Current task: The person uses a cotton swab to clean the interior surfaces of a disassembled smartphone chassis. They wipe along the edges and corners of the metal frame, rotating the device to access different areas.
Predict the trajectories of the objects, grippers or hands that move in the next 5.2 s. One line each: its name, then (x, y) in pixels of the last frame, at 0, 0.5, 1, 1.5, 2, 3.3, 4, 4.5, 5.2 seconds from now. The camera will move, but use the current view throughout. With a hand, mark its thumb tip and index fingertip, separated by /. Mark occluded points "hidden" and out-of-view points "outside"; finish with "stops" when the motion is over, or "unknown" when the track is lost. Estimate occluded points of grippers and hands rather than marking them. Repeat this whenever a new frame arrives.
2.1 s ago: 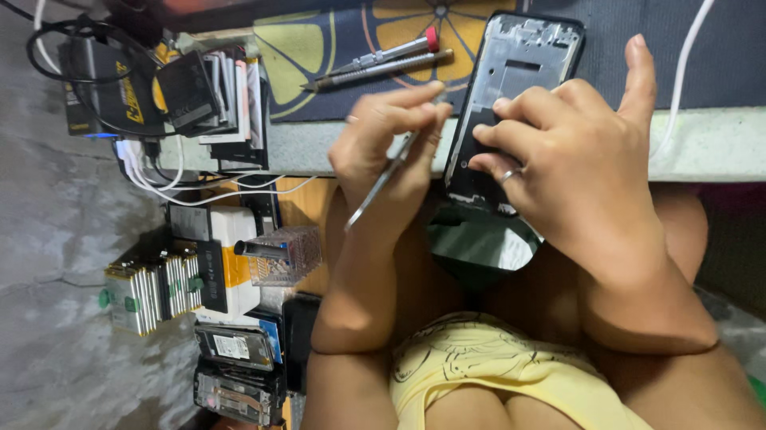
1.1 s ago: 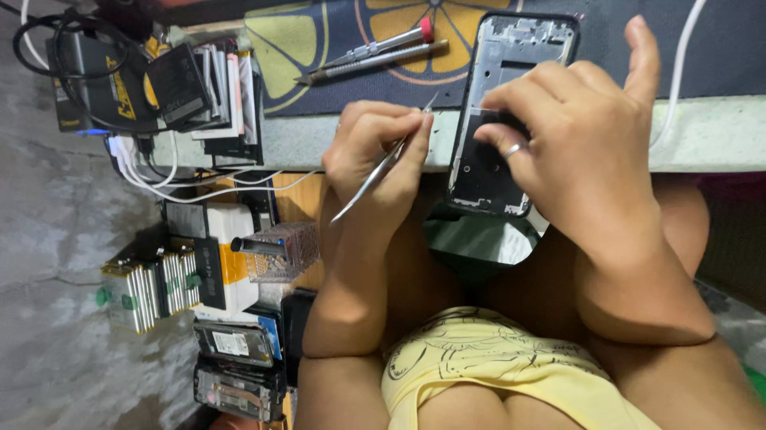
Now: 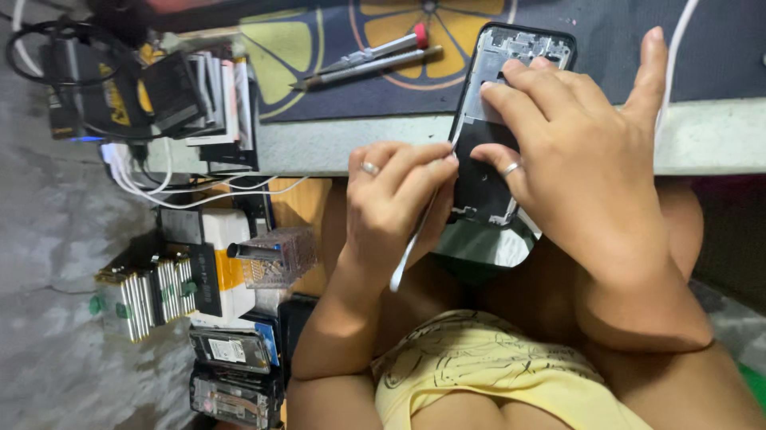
disassembled smartphone chassis: (509, 124) (509, 130) (507, 128) (504, 130) (502, 127) (494, 127) stops
thin silver swab-like tool: (423, 220) (450, 164) (436, 173) (420, 219) (427, 218) (432, 216) (435, 220) (437, 221) (436, 244)
left hand: (451, 174)/(450, 161) (470, 124)/(468, 102) (464, 128)/(458, 120) (450, 164)/(440, 159) (451, 168)/(442, 163) (447, 166)/(443, 148) (442, 171)/(440, 147) (443, 172)/(440, 148) (439, 185)/(434, 171)
right hand: (491, 151)/(503, 106) (490, 155)/(496, 108) (485, 155)/(497, 107) (482, 158)/(496, 111) (481, 157)/(495, 110) (484, 159)/(497, 116) (492, 164)/(499, 116) (492, 164)/(499, 116) (492, 163)/(503, 121)

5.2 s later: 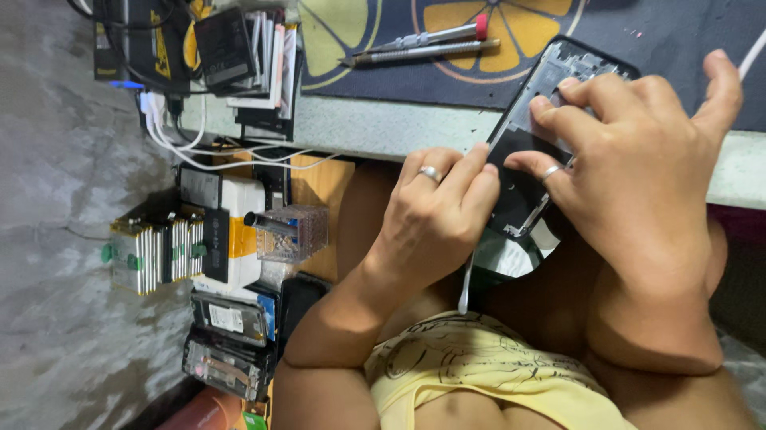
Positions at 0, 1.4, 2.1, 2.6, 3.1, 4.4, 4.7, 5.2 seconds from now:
thin silver swab-like tool: (476, 240) (514, 159) (500, 183) (489, 192) (495, 185) (523, 130) (504, 169) (507, 158)
left hand: (488, 183)/(486, 168) (531, 114)/(521, 106) (520, 134)/(518, 113) (518, 147)/(511, 124) (526, 144)/(516, 117) (548, 94)/(536, 80) (549, 154)/(519, 119) (552, 118)/(528, 101)
right hand: (536, 170)/(556, 130) (548, 172)/(563, 142) (549, 171)/(562, 140) (545, 172)/(557, 137) (545, 173)/(558, 140) (553, 171)/(564, 142) (549, 175)/(563, 141) (547, 175)/(562, 138)

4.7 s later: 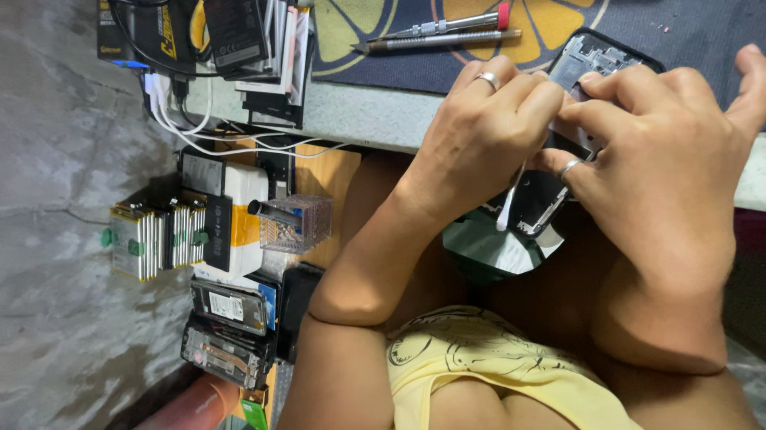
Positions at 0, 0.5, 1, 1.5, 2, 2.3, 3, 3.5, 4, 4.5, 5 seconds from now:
thin silver swab-like tool: (525, 162) (529, 151) (512, 195) (477, 241) (462, 270) (461, 270) (483, 230) (486, 227) (490, 224) (508, 201) (537, 149)
left hand: (573, 148)/(544, 112) (578, 112)/(555, 94) (546, 142)/(528, 136) (500, 187)/(491, 183) (474, 218)/(470, 209) (477, 216)/(472, 207) (504, 186)/(496, 178) (508, 185)/(498, 177) (512, 176)/(502, 171) (538, 159)/(525, 147) (580, 119)/(558, 95)
right hand: (566, 171)/(582, 138) (564, 172)/(581, 135) (564, 171)/(580, 128) (554, 175)/(579, 126) (550, 178)/(577, 123) (541, 170)/(573, 120) (540, 167)/(571, 115) (541, 165)/(572, 113) (541, 167)/(575, 115) (556, 163)/(574, 117) (567, 172)/(586, 134)

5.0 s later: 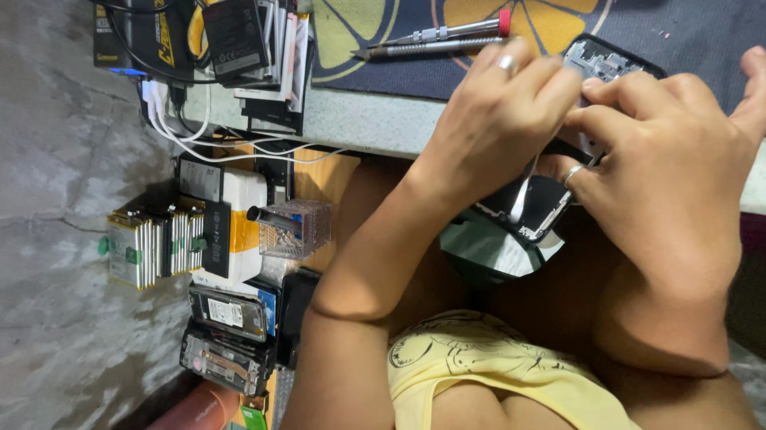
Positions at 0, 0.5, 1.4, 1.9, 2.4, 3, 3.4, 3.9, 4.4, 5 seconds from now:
disassembled smartphone chassis: (566, 137) (565, 138) (566, 138) (560, 139) (572, 148) (571, 157) (570, 157) (565, 153) (564, 157) (575, 163)
thin silver swab-like tool: (537, 150) (529, 154) (525, 113) (514, 115) (479, 174) (513, 147) (518, 154) (541, 144) (537, 154) (521, 120)
left hand: (580, 121)/(558, 98) (564, 117)/(550, 101) (563, 76)/(559, 64) (549, 68)/(544, 64) (522, 135)/(514, 131) (555, 108)/(550, 97) (558, 110)/(556, 93) (564, 102)/(560, 90) (567, 106)/(556, 99) (565, 89)/(564, 75)
right hand: (567, 174)/(586, 137) (569, 176)/(584, 142) (556, 179)/(583, 139) (551, 175)/(586, 136) (547, 190)/(562, 140) (544, 189)/(560, 147) (546, 189)/(561, 147) (545, 182)/(571, 154) (541, 182)/(568, 156) (546, 187)/(571, 153)

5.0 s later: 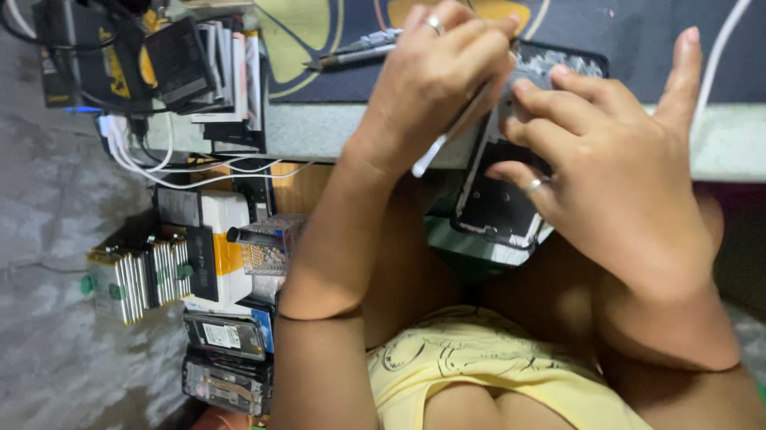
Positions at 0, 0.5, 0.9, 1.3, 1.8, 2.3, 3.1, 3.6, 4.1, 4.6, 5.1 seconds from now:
disassembled smartphone chassis: (530, 146) (547, 137) (575, 122) (564, 134) (563, 133) (560, 133) (567, 135) (548, 131) (545, 134) (562, 97) (567, 99)
thin silver swab-like tool: (464, 111) (478, 108) (479, 133) (451, 145) (470, 137) (477, 128) (471, 140) (428, 178) (421, 149) (411, 179) (450, 153)
left hand: (504, 73)/(498, 60) (504, 70)/(515, 44) (491, 80)/(496, 75) (478, 100)/(480, 85) (506, 88)/(503, 74) (507, 83)/(508, 65) (506, 92)/(506, 75) (452, 124)/(448, 108) (453, 102)/(447, 91) (442, 132)/(441, 113) (493, 115)/(494, 94)
right hand: (505, 174)/(526, 136) (470, 268)/(492, 211) (531, 184)/(581, 132) (534, 177)/(564, 130) (530, 181)/(547, 137) (525, 181)/(540, 130) (523, 185)/(538, 122) (525, 185)/(502, 120) (534, 192)/(504, 131) (554, 169)/(519, 134) (562, 170)/(533, 144)

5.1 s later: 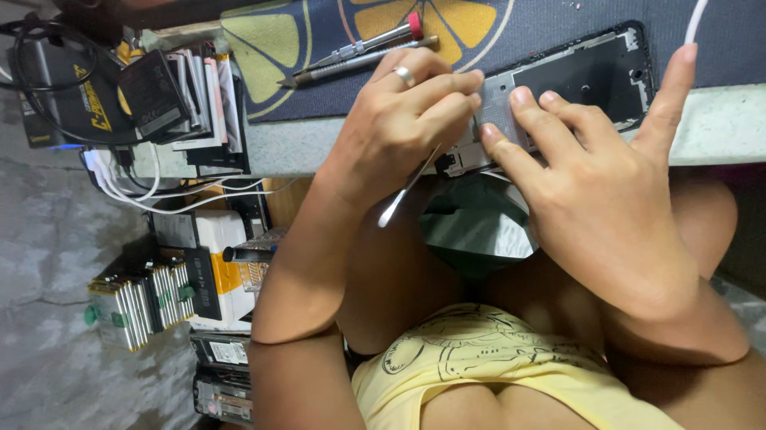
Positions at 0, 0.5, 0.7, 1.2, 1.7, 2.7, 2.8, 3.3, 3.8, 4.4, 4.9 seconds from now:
disassembled smartphone chassis: (541, 100) (544, 102) (541, 108) (530, 99) (532, 93) (527, 97) (526, 94) (529, 90) (530, 93) (520, 96) (514, 100)
thin silver swab-like tool: (429, 161) (431, 155) (429, 155) (437, 200) (435, 184) (442, 176) (442, 177) (420, 205) (437, 186) (428, 182) (437, 188)
left hand: (467, 121)/(466, 101) (464, 112)/(468, 96) (471, 111)/(470, 93) (451, 146)/(453, 120) (452, 134)/(459, 109) (462, 132)/(460, 116) (460, 132)/(457, 116) (446, 154)/(444, 137) (453, 129)/(460, 106) (446, 133)/(457, 110) (444, 148)/(450, 123)
right hand: (543, 170)/(512, 146) (537, 163)/(511, 146) (551, 169)/(510, 148) (529, 147)/(514, 119) (519, 153)/(529, 117) (513, 139)/(519, 105) (513, 138)/(518, 105) (527, 145)/(534, 110) (524, 156)/(533, 122) (522, 105)/(518, 82) (495, 92)/(479, 82)

